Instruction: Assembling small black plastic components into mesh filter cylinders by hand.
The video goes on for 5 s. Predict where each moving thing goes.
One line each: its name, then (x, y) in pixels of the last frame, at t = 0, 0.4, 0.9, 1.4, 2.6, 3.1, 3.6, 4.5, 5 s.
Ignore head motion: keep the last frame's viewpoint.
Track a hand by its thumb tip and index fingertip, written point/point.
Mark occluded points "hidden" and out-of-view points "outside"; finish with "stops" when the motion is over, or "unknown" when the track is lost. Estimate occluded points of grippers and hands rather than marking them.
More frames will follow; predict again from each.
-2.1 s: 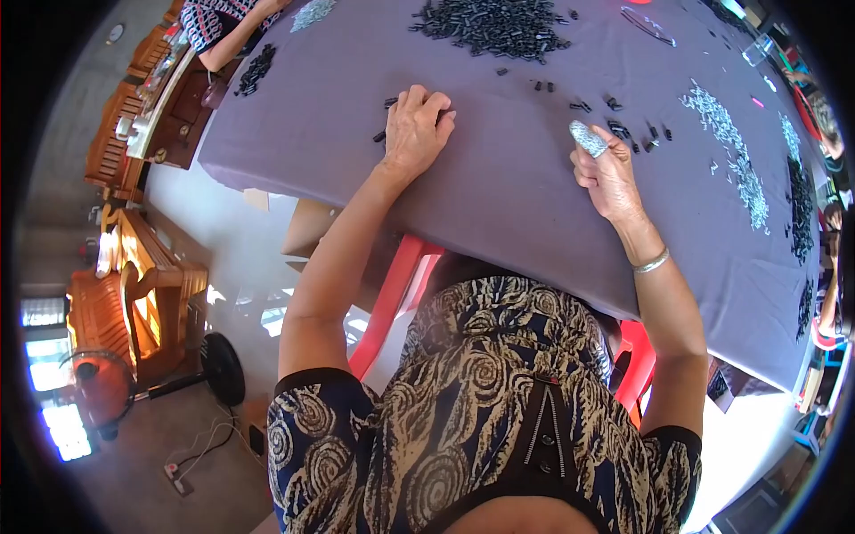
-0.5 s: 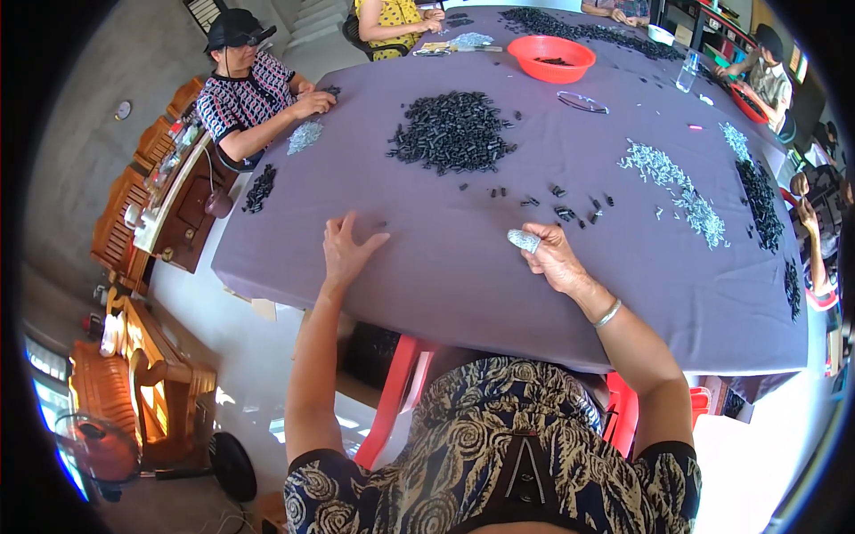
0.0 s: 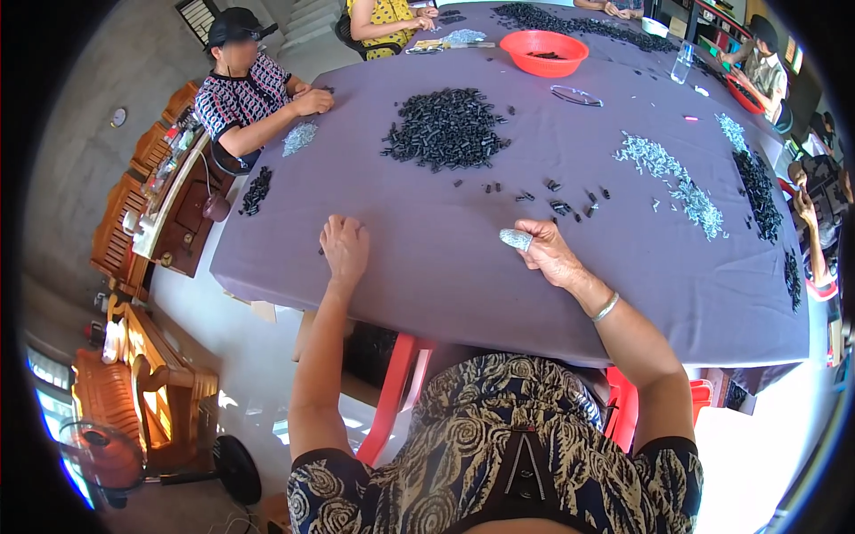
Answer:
handful of black plastic parts: hidden hidden hidden hidden (488, 188) (481, 201) (490, 210) (490, 203) (490, 203)
small clump of silver springs: hidden hidden hidden hidden hidden hidden (689, 200) (654, 222) (625, 238)
left hand: (361, 230)/(356, 225) (340, 243)/(336, 242) (315, 320)/(312, 320) (374, 225)/(370, 212) (505, 237)/(512, 213) (490, 251)/(498, 233) (485, 238)/(485, 217) (482, 239)/(482, 224) (511, 248)/(514, 232)
right hand: (507, 236)/(523, 247) (508, 239)/(515, 250) (505, 238)/(520, 252) (496, 253)/(524, 254) (492, 279)/(508, 274) (494, 254)/(513, 242) (676, 203)/(691, 195) (602, 257)/(615, 237) (665, 226)/(658, 214)

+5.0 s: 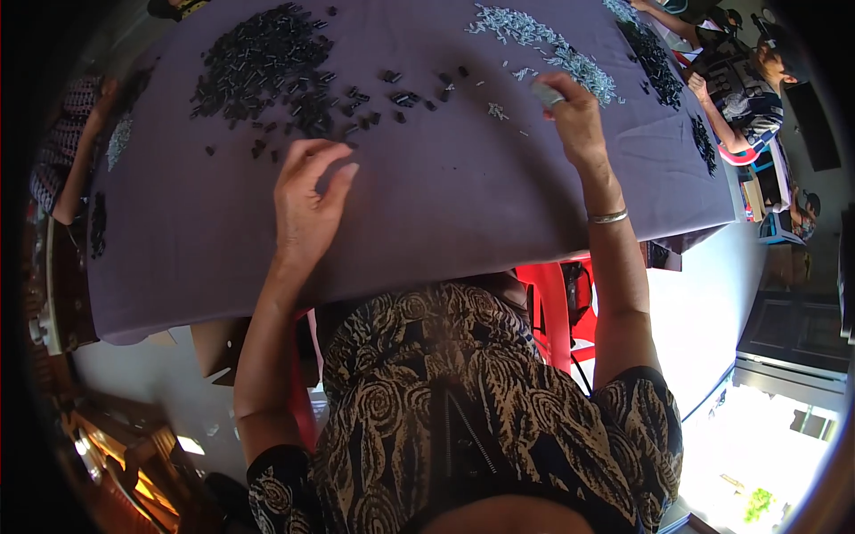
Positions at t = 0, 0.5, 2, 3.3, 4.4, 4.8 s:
small clump of silver springs: (497, 111) (497, 111) (467, 119) (481, 137) (469, 115) (467, 114)
left hand: (348, 169)/(346, 149) (379, 190)/(378, 176) (458, 125)/(464, 96) (470, 142)/(477, 130) (458, 111)/(463, 109) (459, 110)/(465, 106)
right hand: (545, 96)/(534, 83) (528, 124)/(510, 108) (483, 114)/(477, 109) (508, 100)/(491, 89) (473, 117)/(471, 123) (470, 114)/(472, 121)

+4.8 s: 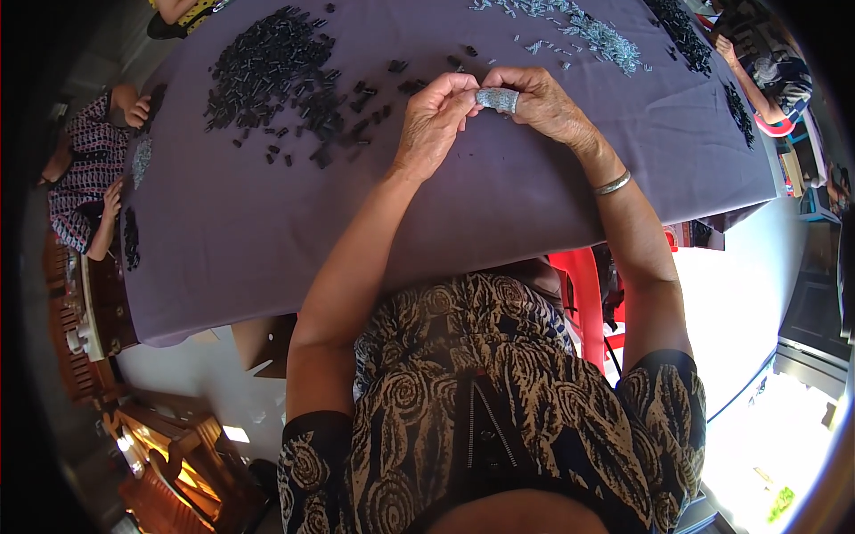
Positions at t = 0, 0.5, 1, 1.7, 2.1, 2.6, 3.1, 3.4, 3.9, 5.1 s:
left hand: (473, 92)/(479, 88) (477, 99)/(477, 75) (480, 110)/(475, 74) (479, 107)/(469, 74) (477, 106)/(468, 77) (479, 104)/(466, 75) (480, 104)/(466, 72) (477, 106)/(465, 72) (477, 100)/(462, 71) (464, 106)/(462, 84)
right hand: (485, 96)/(489, 102) (488, 97)/(480, 104) (494, 99)/(485, 101) (498, 105)/(488, 104) (497, 107)/(488, 104) (492, 110)/(484, 104) (484, 97)/(488, 109) (489, 105)/(488, 112) (504, 109)/(487, 106) (514, 119)/(516, 110)

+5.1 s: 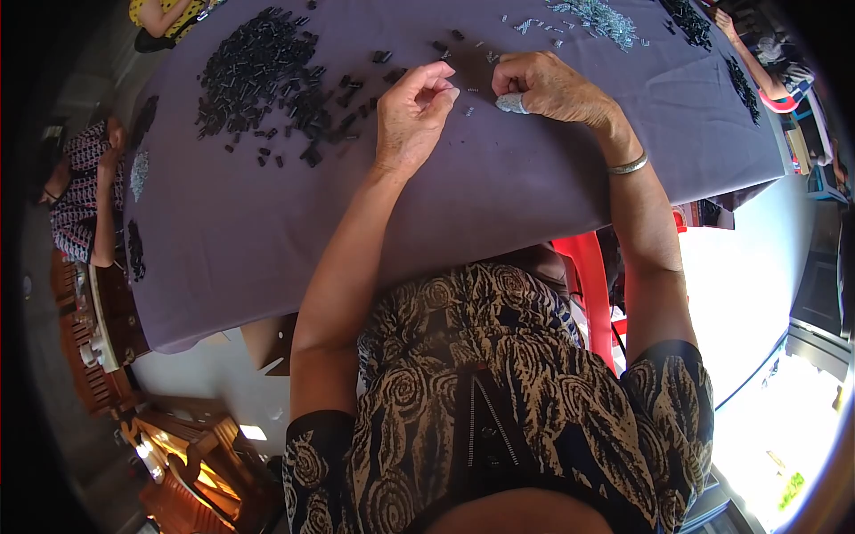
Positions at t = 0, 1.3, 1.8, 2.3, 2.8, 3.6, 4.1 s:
left hand: (454, 92)/(451, 69) (471, 90)/(458, 60) (464, 84)/(449, 55) (467, 87)/(454, 57) (471, 91)/(457, 56) (469, 102)/(465, 74) (459, 89)/(451, 67)
right hand: (508, 102)/(510, 93) (494, 84)/(478, 82) (485, 86)/(473, 90) (483, 83)/(473, 85) (485, 69)/(480, 82) (511, 54)/(499, 41) (524, 67)/(514, 59)

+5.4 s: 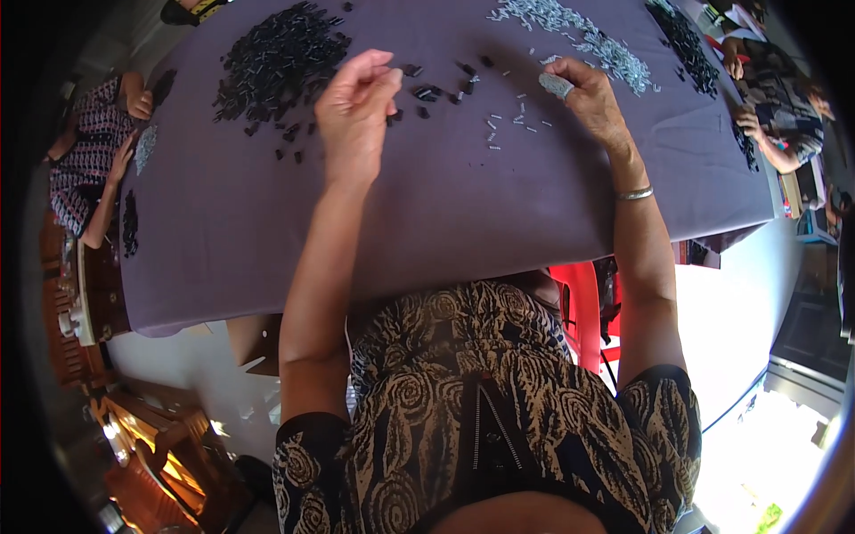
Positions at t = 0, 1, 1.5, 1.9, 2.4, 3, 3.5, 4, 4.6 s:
small black plastic cylinder: hidden hidden (435, 147) (432, 152) (425, 154) (428, 149) (419, 143) stops
left hand: (400, 77)/(394, 57) (419, 148)/(416, 129) (439, 161)/(436, 141) (434, 164)/(429, 146) (424, 162)/(430, 149) (427, 157)/(432, 144) (419, 153)/(421, 140) (417, 154)/(418, 140) (413, 152)/(412, 138)
right hand: (549, 81)/(543, 76) (485, 92)/(483, 84) (452, 146)/(441, 134) (447, 150)/(440, 137) (501, 75)/(493, 67) (476, 94)/(468, 88) (426, 132)/(425, 126) (425, 140)/(422, 131) (484, 65)/(472, 60)

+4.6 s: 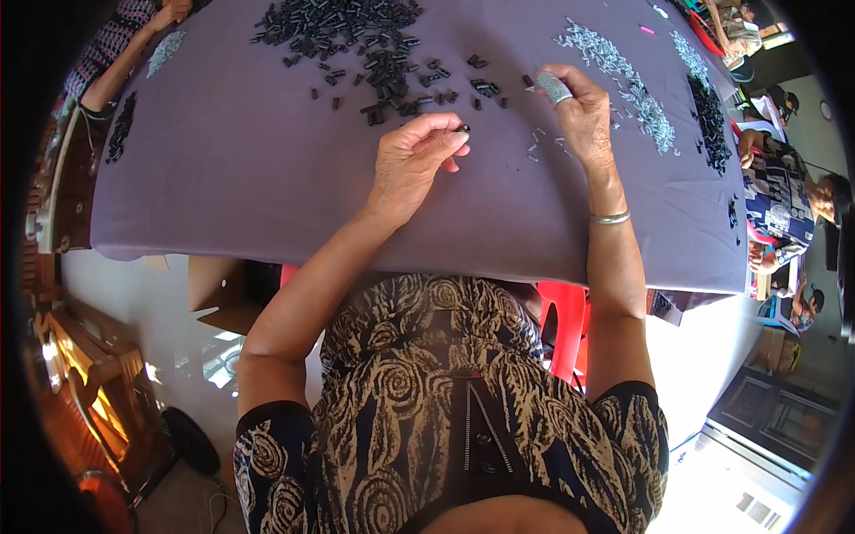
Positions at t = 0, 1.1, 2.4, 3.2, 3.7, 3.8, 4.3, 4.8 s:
small black plastic cylinder: (464, 128) (466, 129) (465, 133) (471, 124) hidden hidden hidden (440, 120)
left hand: (460, 137)/(463, 123) (465, 136)/(469, 125) (465, 144)/(468, 130) (463, 138)/(466, 122) (470, 149)/(478, 120) (471, 159)/(485, 129) (451, 138)/(463, 138) (444, 133)/(449, 122)
right hand: (547, 82)/(538, 73) (506, 110)/(507, 109) (475, 130)/(473, 127) (505, 89)/(478, 140) (464, 123)/(459, 149) (459, 131)/(461, 161) (449, 132)/(459, 173) (472, 97)/(467, 140)

